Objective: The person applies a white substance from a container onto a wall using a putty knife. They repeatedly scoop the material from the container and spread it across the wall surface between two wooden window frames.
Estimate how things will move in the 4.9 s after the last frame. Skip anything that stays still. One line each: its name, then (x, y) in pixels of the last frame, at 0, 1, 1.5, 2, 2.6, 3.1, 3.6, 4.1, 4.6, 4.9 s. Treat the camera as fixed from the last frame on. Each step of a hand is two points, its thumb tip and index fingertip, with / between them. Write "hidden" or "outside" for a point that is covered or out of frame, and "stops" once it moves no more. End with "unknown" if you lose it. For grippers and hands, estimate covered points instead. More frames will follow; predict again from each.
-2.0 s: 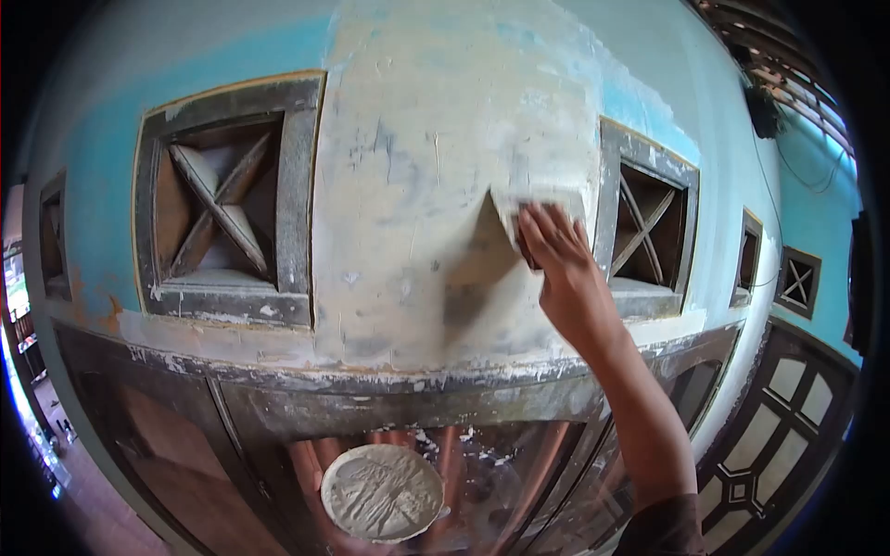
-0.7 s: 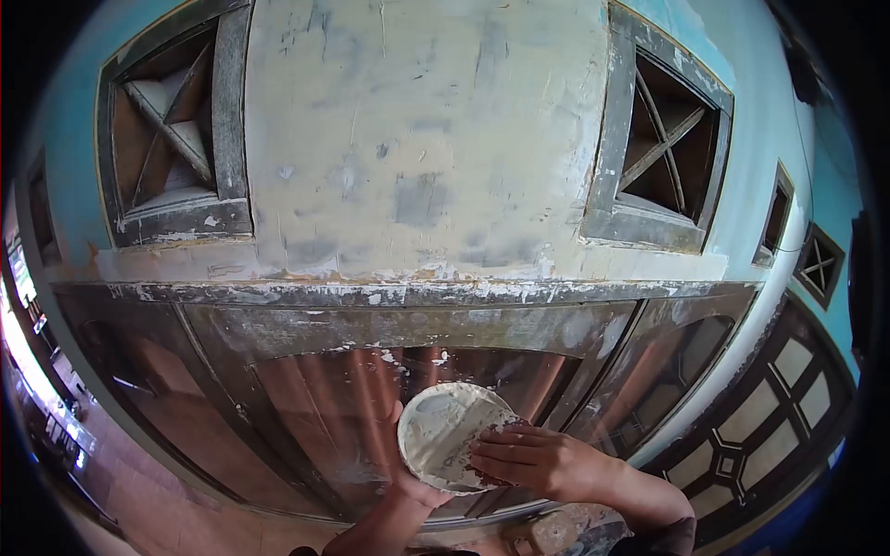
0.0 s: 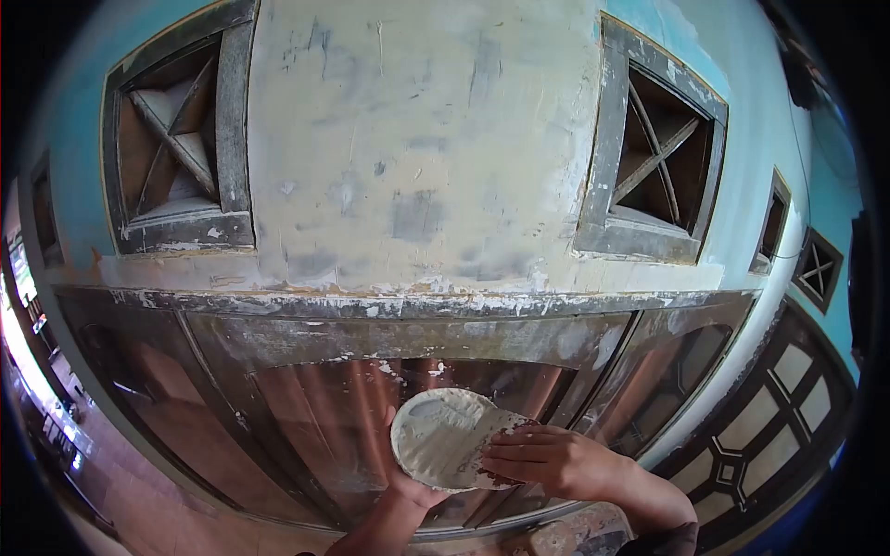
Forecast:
round putty container: (448, 439) (451, 433) (424, 432) (371, 433) (173, 302) (188, 260) (193, 275) (194, 298) (218, 311) (234, 327)
red flat putty scraper: (487, 448) (538, 357) (600, 160) outside outside outside outside outside (529, 13) outside
left hand: (386, 416)/(447, 398) (390, 400)/(458, 381) (362, 400)/(432, 380) (226, 404)/(279, 368) (109, 313)/(152, 260) (117, 261)/(168, 206) (120, 278)/(174, 222) (125, 304)/(165, 249) (147, 314)/(186, 260) (157, 326)/(209, 268)
right hand: (520, 481)/(488, 462) (577, 363)/(562, 352) (655, 189)/(638, 150) outside (581, 0)/outside outside outside outside (580, 60)/(532, 13) outside

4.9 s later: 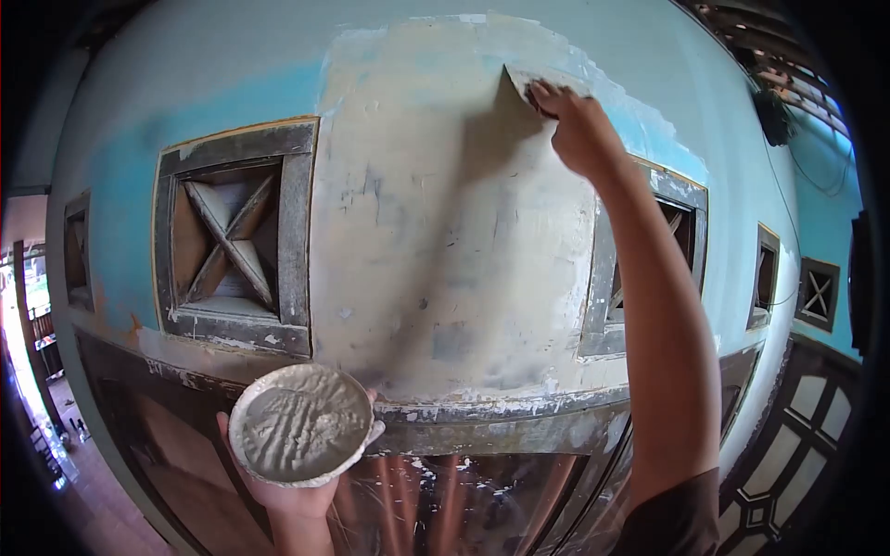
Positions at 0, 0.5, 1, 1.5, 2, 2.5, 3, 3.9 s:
round putty container: (300, 424) (420, 483) (479, 489) (492, 492) (482, 495) (472, 495) (473, 494) (419, 480)
red flat putty scraper: (540, 90) (568, 340) (524, 500) (520, 496) (520, 501) (512, 499) (537, 448) (565, 101)
left hand: (225, 414)/(279, 374) (338, 454)/(426, 427) (409, 466)/(478, 446) (427, 469)/(496, 452) (413, 475)/(468, 453) (408, 473)/(467, 454) (403, 471)/(454, 450) (340, 458)/(411, 438)
right hand: (567, 123)/(534, 92) (591, 378)/(571, 344) (573, 511)/(530, 502) (549, 519)/(519, 502) (559, 519)/(522, 511) (554, 517)/(515, 509) (562, 467)/(554, 457) (603, 131)/(578, 98)

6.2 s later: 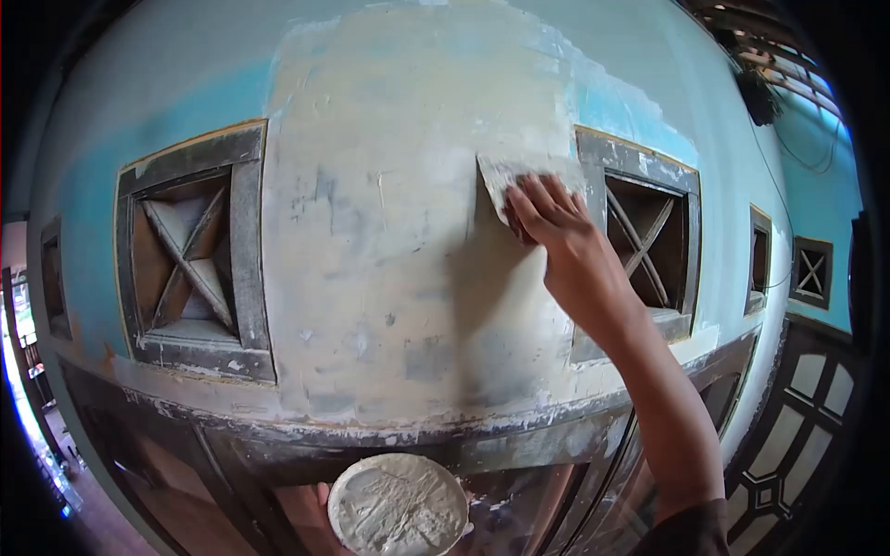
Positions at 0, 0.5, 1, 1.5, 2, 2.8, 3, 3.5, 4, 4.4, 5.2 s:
round putty container: (398, 506) (388, 511) (393, 523) (382, 539) outside (503, 538) (506, 536) (510, 538) (522, 537) stops
red flat putty scraper: (521, 188) (512, 117) (533, 64) (523, 93) (523, 255) (543, 543) (552, 538) (563, 535) (603, 464) (544, 525) (550, 533)
left hand: (303, 503)/(348, 475) (297, 508)/(342, 476) (307, 510)/(354, 469) (323, 521)/(382, 477) (340, 538)/(421, 496) (434, 529)/(487, 502) (435, 523)/(488, 492) (443, 529)/(499, 503) (452, 529)/(509, 502) (454, 531)/(517, 502) (455, 530)/(519, 505)
right hand: (563, 237)/(521, 184) (548, 162)/(508, 116) (578, 108)/(540, 61) (578, 140)/(537, 85) (576, 302)/(530, 256) (590, 550)/(551, 549) (597, 550)/(562, 545) (606, 550)/(574, 544) (626, 478)/(616, 455) (585, 534)/(555, 532) (589, 542)/(559, 538)

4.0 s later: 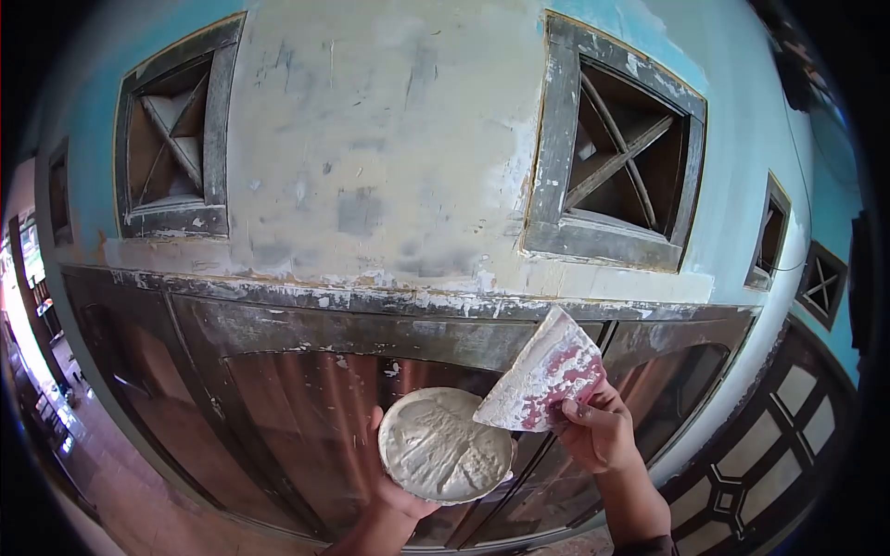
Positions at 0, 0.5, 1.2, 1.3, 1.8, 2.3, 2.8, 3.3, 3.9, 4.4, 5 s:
round putty container: (445, 445) (450, 447) (448, 447) (448, 447) (454, 442) (463, 442) (455, 447) (411, 438) (305, 407) (291, 396) hidden
red flat putty scraper: (544, 375) (461, 430) (469, 445) (479, 440) (518, 391) (511, 410) (505, 395) (523, 249) (468, 3) (470, 37) (459, 50)
left hand: (373, 415)/(437, 399) (374, 417)/(444, 399) (375, 418)/(444, 402) (375, 418)/(444, 401) (379, 412)/(443, 395) (383, 412)/(453, 393) (378, 417)/(437, 395) (335, 401)/(419, 374) (236, 373)/(291, 350) (221, 372)/(267, 345) unknown
right hand: (569, 402)/(561, 369) (509, 458)/(468, 441) (514, 471)/(476, 453) (522, 457)/(488, 437) (542, 408)/(533, 398) (561, 421)/(527, 405) (535, 406)/(529, 402) (566, 282)/(550, 244) (506, 46)/outside (501, 85)/(459, 39) (492, 95)/(449, 51)

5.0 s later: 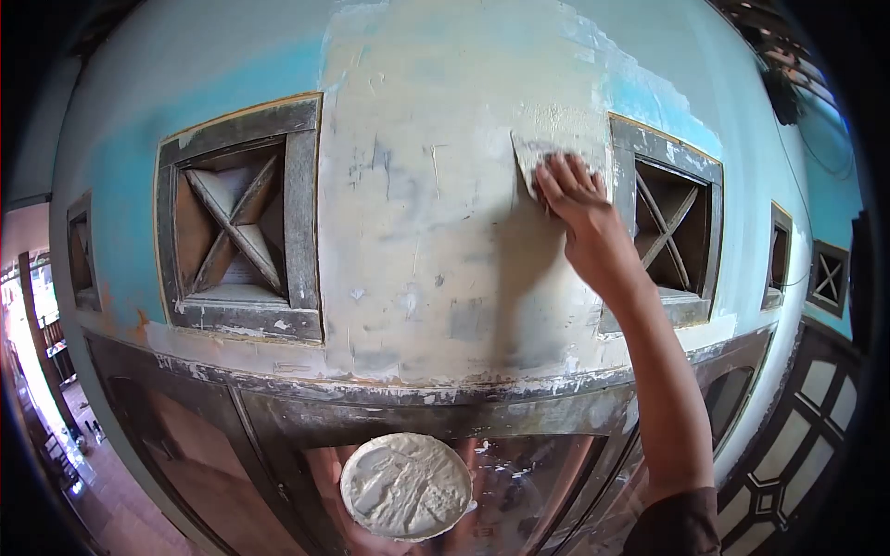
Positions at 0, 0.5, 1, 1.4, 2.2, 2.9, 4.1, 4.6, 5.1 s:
round putty container: hidden hidden (419, 486) (426, 481) (430, 483) (428, 481) (414, 483) (457, 495) (519, 501)
red flat putty scraper: (551, 164) (552, 164) (562, 149) (559, 120) (553, 203) (537, 215) (564, 172) (584, 409) (565, 493)
right hand: (579, 207)/(543, 166) (582, 208)/(544, 168) (593, 197)/(559, 155) (596, 164)/(558, 119) (585, 240)/(553, 200) (562, 263)/(534, 221) (593, 220)/(555, 176) (594, 443)/(586, 407) (607, 510)/(583, 499)

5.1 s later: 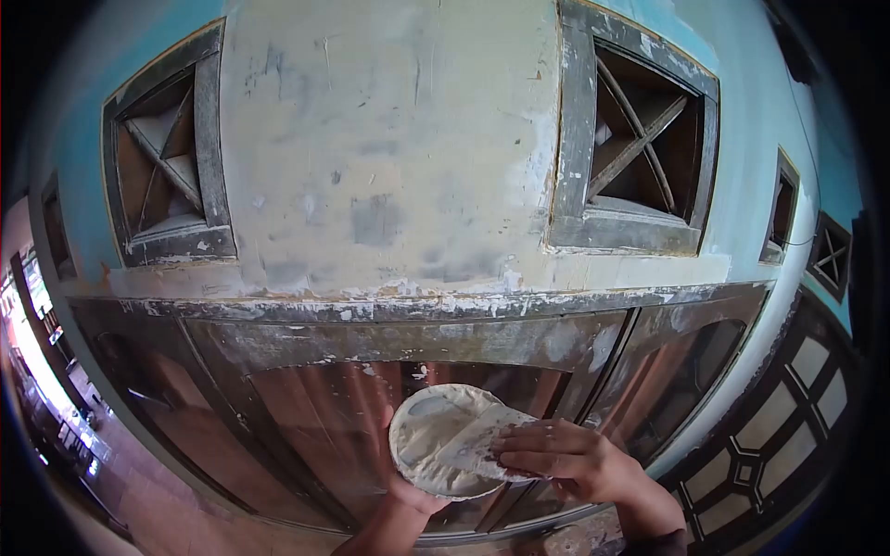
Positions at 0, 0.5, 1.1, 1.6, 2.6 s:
round putty container: (451, 442) (470, 441) (486, 436) (490, 434) (494, 435)
red flat putty scraper: (489, 443) (510, 452) (519, 438) (513, 442) (566, 365)
left hand: (384, 418)/(445, 398) (403, 419)/(464, 399) (423, 415)/(482, 395) stops
right hand: (545, 473)/(506, 458) (550, 486)/(515, 470) (557, 471)/(527, 457) (562, 463)/(527, 454) (598, 369)/(586, 348)

